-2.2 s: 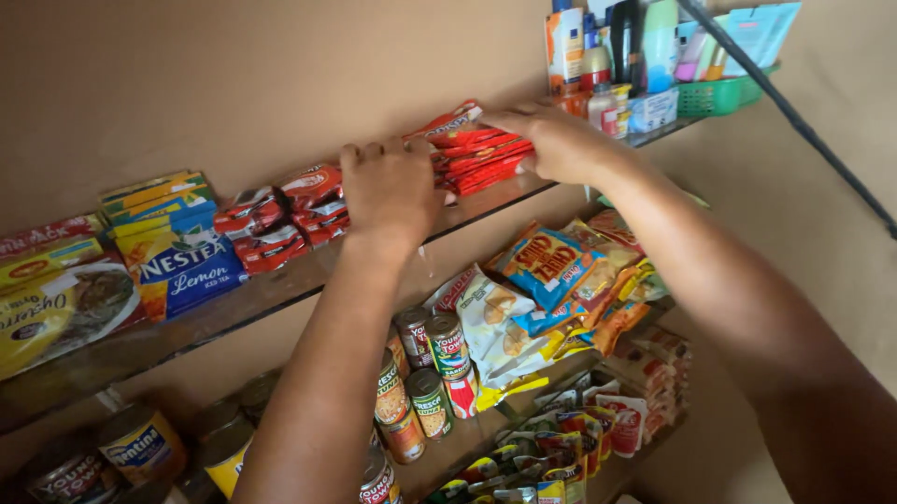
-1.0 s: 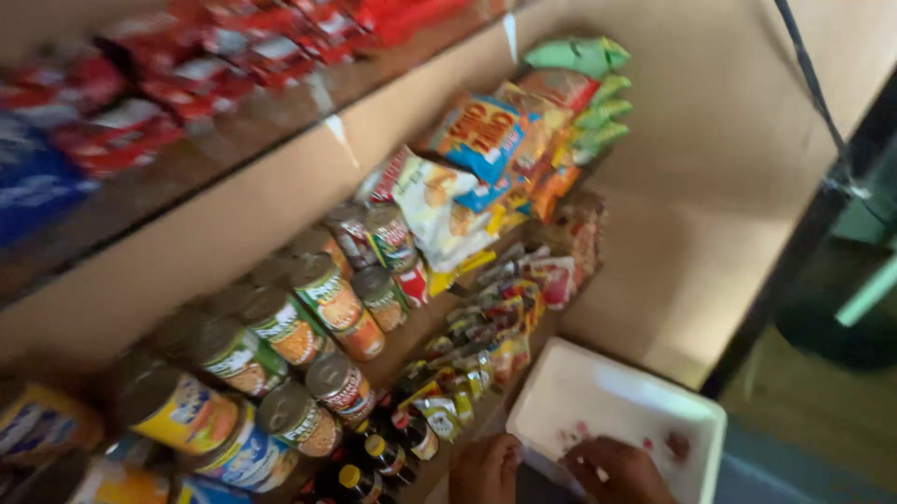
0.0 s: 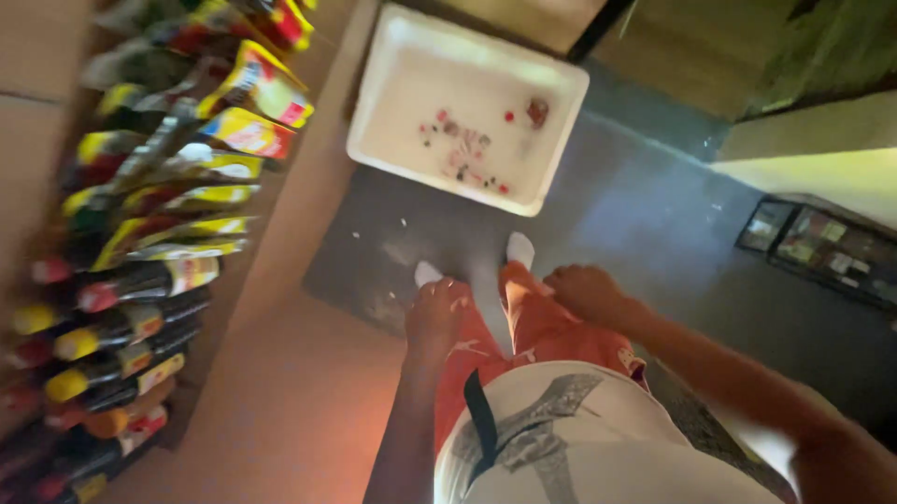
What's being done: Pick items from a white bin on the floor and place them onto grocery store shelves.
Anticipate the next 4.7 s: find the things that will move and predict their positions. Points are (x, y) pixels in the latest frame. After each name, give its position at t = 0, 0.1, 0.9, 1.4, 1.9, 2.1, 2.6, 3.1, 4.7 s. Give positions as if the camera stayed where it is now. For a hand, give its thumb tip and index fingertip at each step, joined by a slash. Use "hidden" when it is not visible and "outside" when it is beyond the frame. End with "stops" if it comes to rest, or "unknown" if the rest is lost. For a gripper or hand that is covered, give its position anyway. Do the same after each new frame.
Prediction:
small clear bottle with black cap and red label: (500, 188) (500, 188) (512, 167) (504, 141) (505, 206) (488, 304) hidden hidden hidden
small clear bottle with black cap and pink label: hidden hidden (515, 172) (507, 148) (522, 208) (530, 309) outside outside hidden
left hand: (463, 304)/(449, 280) (472, 295)/(460, 270) (480, 146)/(477, 139) (478, 148)/(473, 138) (493, 209)/(472, 173) (507, 266)/(476, 219) unknown
right hand: (556, 300)/(549, 287) (557, 282)/(555, 268) (516, 175)/(518, 166) (506, 160)/(507, 144) (503, 208)/(484, 187) (517, 323)/(485, 282) outside unknown

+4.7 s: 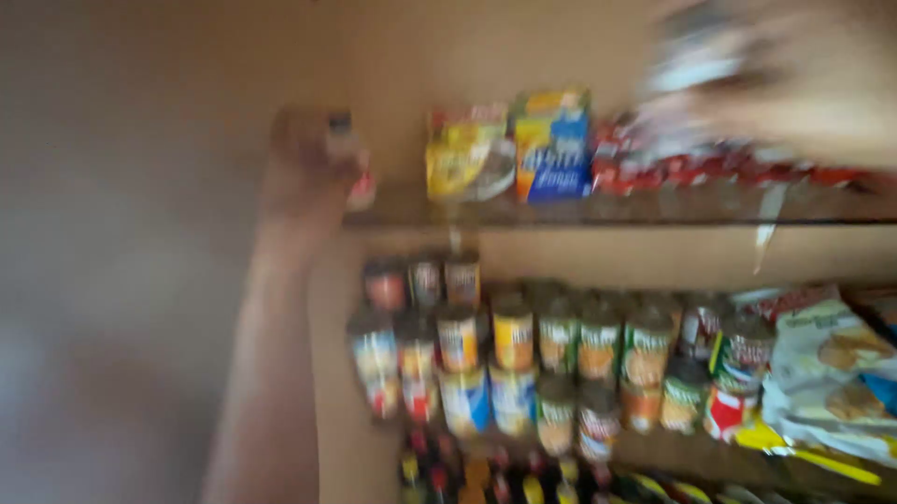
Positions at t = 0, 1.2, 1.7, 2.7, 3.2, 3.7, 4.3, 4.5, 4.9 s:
small clear bottle with black cap and red label: (350, 161) (374, 180) (376, 195) (373, 179) hidden hidden hidden hidden hidden
small clear bottle with black cap and pink label: (694, 63) (388, 180) (389, 193) (390, 179) (396, 185) (396, 185) hidden hidden hidden
left hand: (357, 164)/(330, 124) (368, 195)/(368, 159) (374, 210)/(382, 179) (386, 222)/(373, 199) (393, 174)/(367, 152) (391, 173)/(389, 169) (379, 170)/(367, 159) (458, 318)/(448, 310) outside
right hand: (539, 114)/(558, 17) (394, 179)/(382, 161) (391, 184)/(390, 165) (396, 158)/(392, 137) (386, 167)/(391, 147) (390, 163)/(395, 147) (414, 197)/(416, 174) (518, 329)/(520, 312) outside

